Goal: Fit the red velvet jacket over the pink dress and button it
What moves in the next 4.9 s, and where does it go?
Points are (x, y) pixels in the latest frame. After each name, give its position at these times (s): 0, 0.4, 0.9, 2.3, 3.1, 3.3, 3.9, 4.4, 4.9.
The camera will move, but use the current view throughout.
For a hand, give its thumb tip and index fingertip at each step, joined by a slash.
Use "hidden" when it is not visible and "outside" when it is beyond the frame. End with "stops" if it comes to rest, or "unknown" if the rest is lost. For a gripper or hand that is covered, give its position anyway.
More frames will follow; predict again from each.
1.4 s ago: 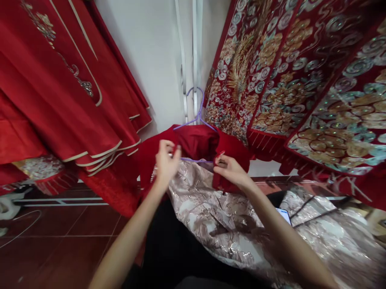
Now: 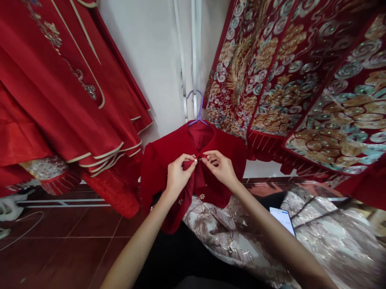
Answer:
red velvet jacket: (197, 173) (198, 174) (198, 177) (193, 168) (193, 169) (193, 166) (192, 164) (192, 167) (192, 171)
left hand: (196, 163)/(195, 161) (195, 164)/(197, 161) (199, 165)/(199, 163) (204, 180)/(206, 177) (183, 176)/(172, 175) (177, 176)/(175, 176) (179, 178)/(177, 174) (178, 187)/(175, 182) (182, 205)/(186, 201)
right hand: (205, 160)/(204, 157) (203, 161)/(199, 159) (204, 162)/(203, 156) (206, 192)/(204, 187) (191, 188)/(190, 188) (184, 180)/(182, 175) (182, 175)/(179, 172) (190, 181)/(186, 178) (199, 199)/(199, 196)

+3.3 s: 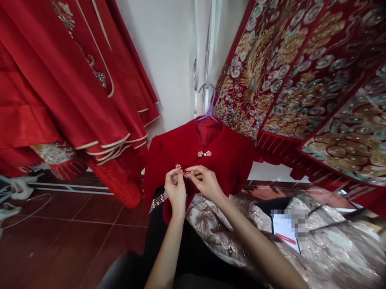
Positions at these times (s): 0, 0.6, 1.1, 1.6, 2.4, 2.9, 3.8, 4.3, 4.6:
left hand: (181, 171)/(179, 170) (183, 173)/(181, 169) (181, 182)/(179, 177) (184, 200)/(188, 197) (187, 199)/(183, 199) (184, 198)/(183, 195) (182, 200)/(187, 193) (186, 201)/(186, 198) (188, 201)/(185, 196)
right hand: (188, 175)/(186, 171) (187, 171)/(183, 167) (195, 177)/(191, 174) (201, 196)/(201, 193) (200, 199)/(200, 197) (198, 198)/(198, 195) (199, 199)/(197, 197) (191, 197)/(190, 195) (191, 196)/(190, 194)

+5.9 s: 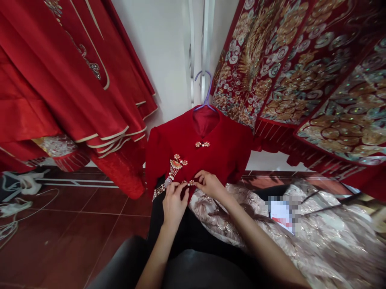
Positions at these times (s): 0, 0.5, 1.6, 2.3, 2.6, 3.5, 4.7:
red velvet jacket: (198, 158) (197, 159) (201, 158) (204, 162) (206, 159) (202, 124) (164, 173)
pink brocade dress: (223, 223) (223, 223) (223, 223) (223, 223) (223, 223) (220, 202) (219, 201)
left hand: (187, 189)/(187, 184) (188, 189)/(187, 187) (184, 160)/(184, 162) (208, 147)/(207, 147) (206, 147)/(208, 148) (176, 127)/(169, 131) (164, 136)/(157, 138)
right hand: (194, 184)/(194, 180) (191, 187)/(194, 185) (211, 189)/(211, 185) (246, 187)/(245, 186) (238, 174)/(231, 170) (226, 132)/(237, 126) (247, 150)/(244, 149)

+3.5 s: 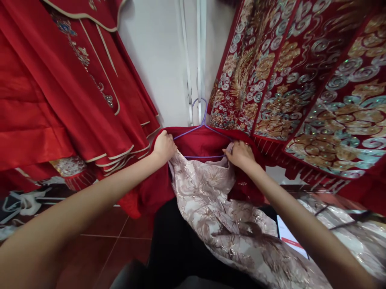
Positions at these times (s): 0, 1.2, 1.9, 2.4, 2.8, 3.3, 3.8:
red velvet jacket: (199, 144) (166, 190) stops
pink brocade dress: (217, 217) (217, 216) (223, 224) (225, 219) (224, 216) (220, 216) (220, 214)
left hand: (177, 145)/(171, 149) (167, 154)/(160, 155) (174, 156)/(179, 161) (178, 153)/(181, 157) (181, 156)/(182, 161) (170, 162)/(171, 158) (161, 156)/(161, 155)
right hand: (224, 148)/(234, 142) (245, 165)/(242, 163) (258, 223)/(254, 222) (269, 173)/(262, 170) (252, 151)/(245, 149) (236, 140)/(243, 148) (237, 139)/(246, 147)

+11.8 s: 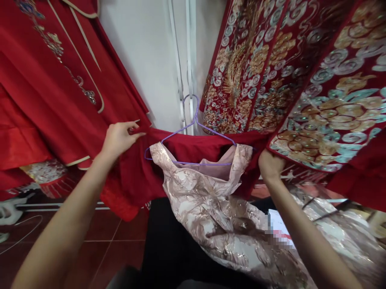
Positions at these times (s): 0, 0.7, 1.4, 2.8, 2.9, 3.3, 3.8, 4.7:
red velvet jacket: (194, 149) (195, 174) (194, 174) (194, 174) (193, 173) (192, 169) (188, 167) (188, 175)
left hand: (145, 134)/(140, 133) (197, 169)/(197, 162) (193, 167)/(192, 164) (194, 166)/(197, 166) (197, 170)/(199, 168) (186, 176)/(189, 174) (203, 168)/(205, 171) (175, 176)/(177, 175)
right hand: (254, 141)/(243, 143) (204, 169)/(204, 167) (201, 169)/(198, 167) (199, 165)/(196, 161) (200, 168)/(199, 160) (192, 194)/(197, 178) (200, 198)/(202, 189) (200, 201)/(197, 199)

